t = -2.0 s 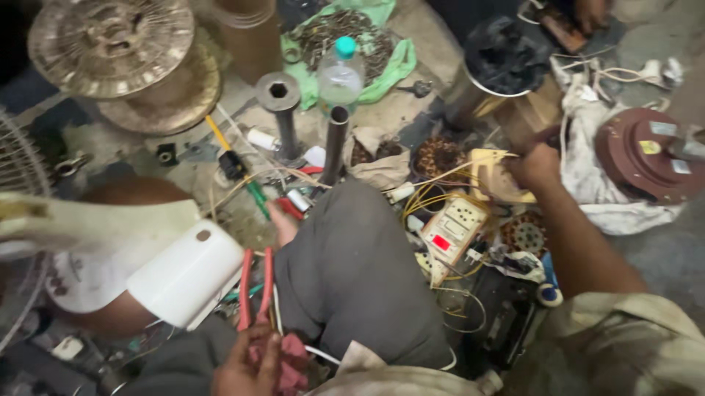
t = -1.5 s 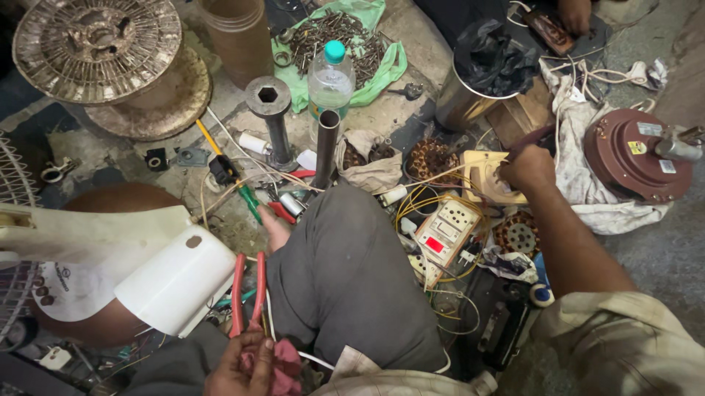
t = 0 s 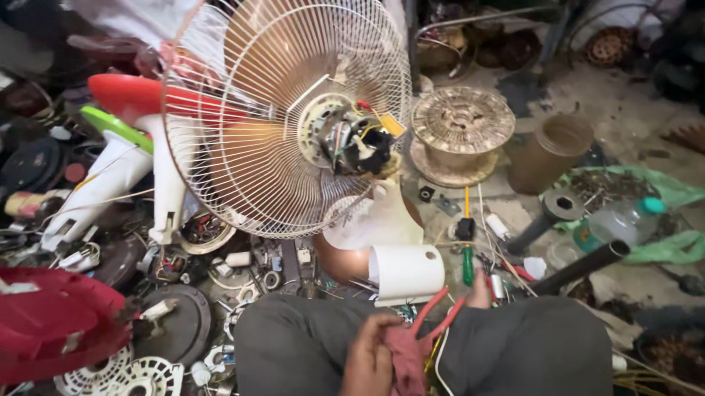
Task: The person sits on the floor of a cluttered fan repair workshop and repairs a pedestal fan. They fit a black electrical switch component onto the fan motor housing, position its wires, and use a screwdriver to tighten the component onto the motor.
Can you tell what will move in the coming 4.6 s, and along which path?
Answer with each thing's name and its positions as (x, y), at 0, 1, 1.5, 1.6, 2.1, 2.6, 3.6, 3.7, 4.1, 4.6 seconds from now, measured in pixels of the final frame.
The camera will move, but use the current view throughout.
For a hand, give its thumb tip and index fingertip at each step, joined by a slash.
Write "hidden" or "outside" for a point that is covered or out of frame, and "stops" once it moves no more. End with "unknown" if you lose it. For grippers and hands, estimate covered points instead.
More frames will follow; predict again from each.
red cloth rag: (405, 359) (403, 352) (452, 381) (451, 384) (440, 369) (435, 366) stops
left hand: (381, 346)/(397, 321) (364, 280)/(360, 262) (433, 363)/(435, 354) (434, 374)/(433, 364) (426, 366)/(420, 350) (416, 353)/(417, 346) stops

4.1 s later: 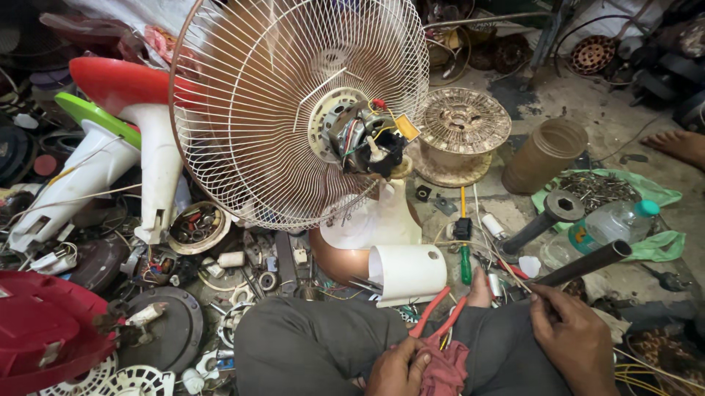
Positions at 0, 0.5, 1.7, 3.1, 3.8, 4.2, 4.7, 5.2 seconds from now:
red cloth rag: (444, 367) (444, 367) (401, 320) stops
red-handled pliers: (434, 321) (434, 322) (419, 306) stops
left hand: (426, 356)/(423, 352) (427, 353)/(426, 349) (387, 206)/(381, 187) (389, 211)/(384, 187) stops
right hand: (536, 299)/(537, 284) (535, 298)/(537, 283) (390, 200)/(402, 170) (387, 210)/(401, 171) stops

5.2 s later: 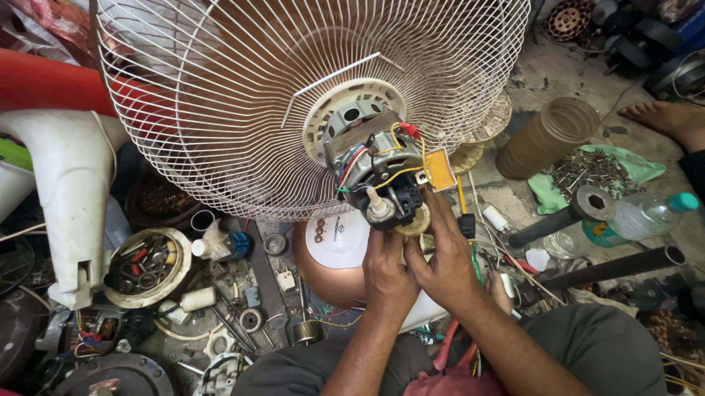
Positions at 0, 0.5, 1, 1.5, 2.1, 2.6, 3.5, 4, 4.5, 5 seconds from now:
right hand: (411, 240)/(429, 190) (410, 240)/(430, 189) (411, 238)/(428, 188) (411, 237)/(428, 189) (414, 239)/(428, 200) (428, 235)/(438, 194) (414, 228)/(428, 185) stops

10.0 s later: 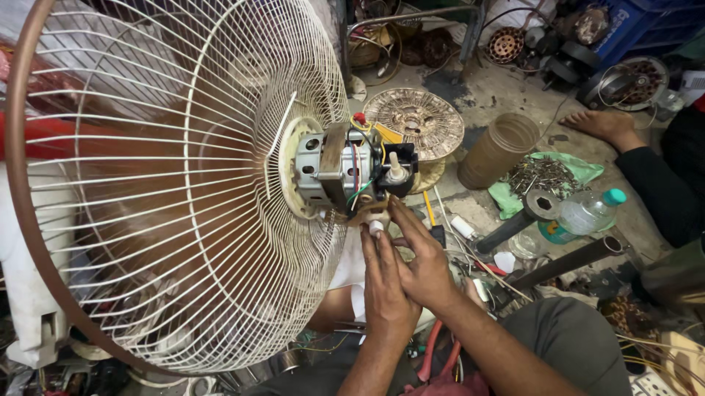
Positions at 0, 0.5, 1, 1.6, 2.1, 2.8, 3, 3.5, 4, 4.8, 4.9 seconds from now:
pedestal fan with wire cage: (313, 169) (341, 170) (334, 165) (317, 164) stops
left hand: (410, 273)/(380, 232) (429, 276)/(401, 234) (424, 273)/(401, 233) (414, 272)/(382, 231) (416, 276)/(379, 230) (411, 274)/(381, 231) stops
right hand: (384, 241)/(391, 203) (403, 245)/(413, 206) (401, 245)/(410, 212) (386, 243)/(391, 215) (384, 243)/(389, 211) (384, 243)/(391, 203) stops

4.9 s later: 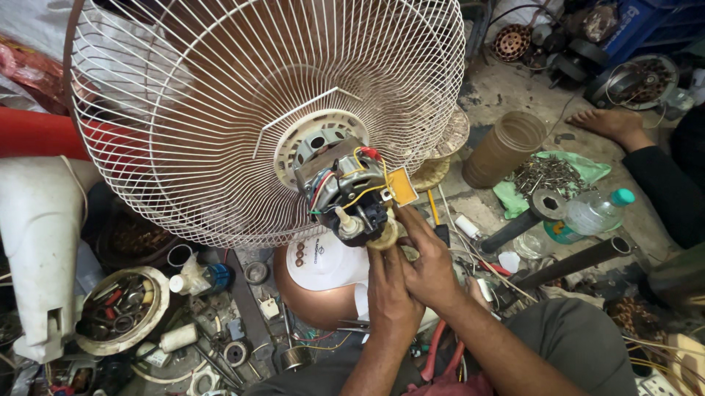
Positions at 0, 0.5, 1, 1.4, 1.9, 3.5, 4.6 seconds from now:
pedestal fan with wire cage: (325, 158) (325, 158) (325, 158) (324, 157) (315, 162) (305, 163) (305, 163)
red cloth rag: (445, 387) (445, 387) (445, 387) (445, 387) (445, 387) outside outside
left hand: (415, 274)/(387, 228) (413, 276)/(387, 233) (415, 272)/(387, 231) (414, 272)/(389, 230) (406, 271)/(383, 235) outside/(446, 375) outside
right hand: (388, 245)/(398, 205) (389, 245)/(398, 204) (390, 245)/(397, 204) (389, 244)/(399, 203) (426, 267)/(426, 222) outside/(631, 81) (694, 242)/(657, 195)

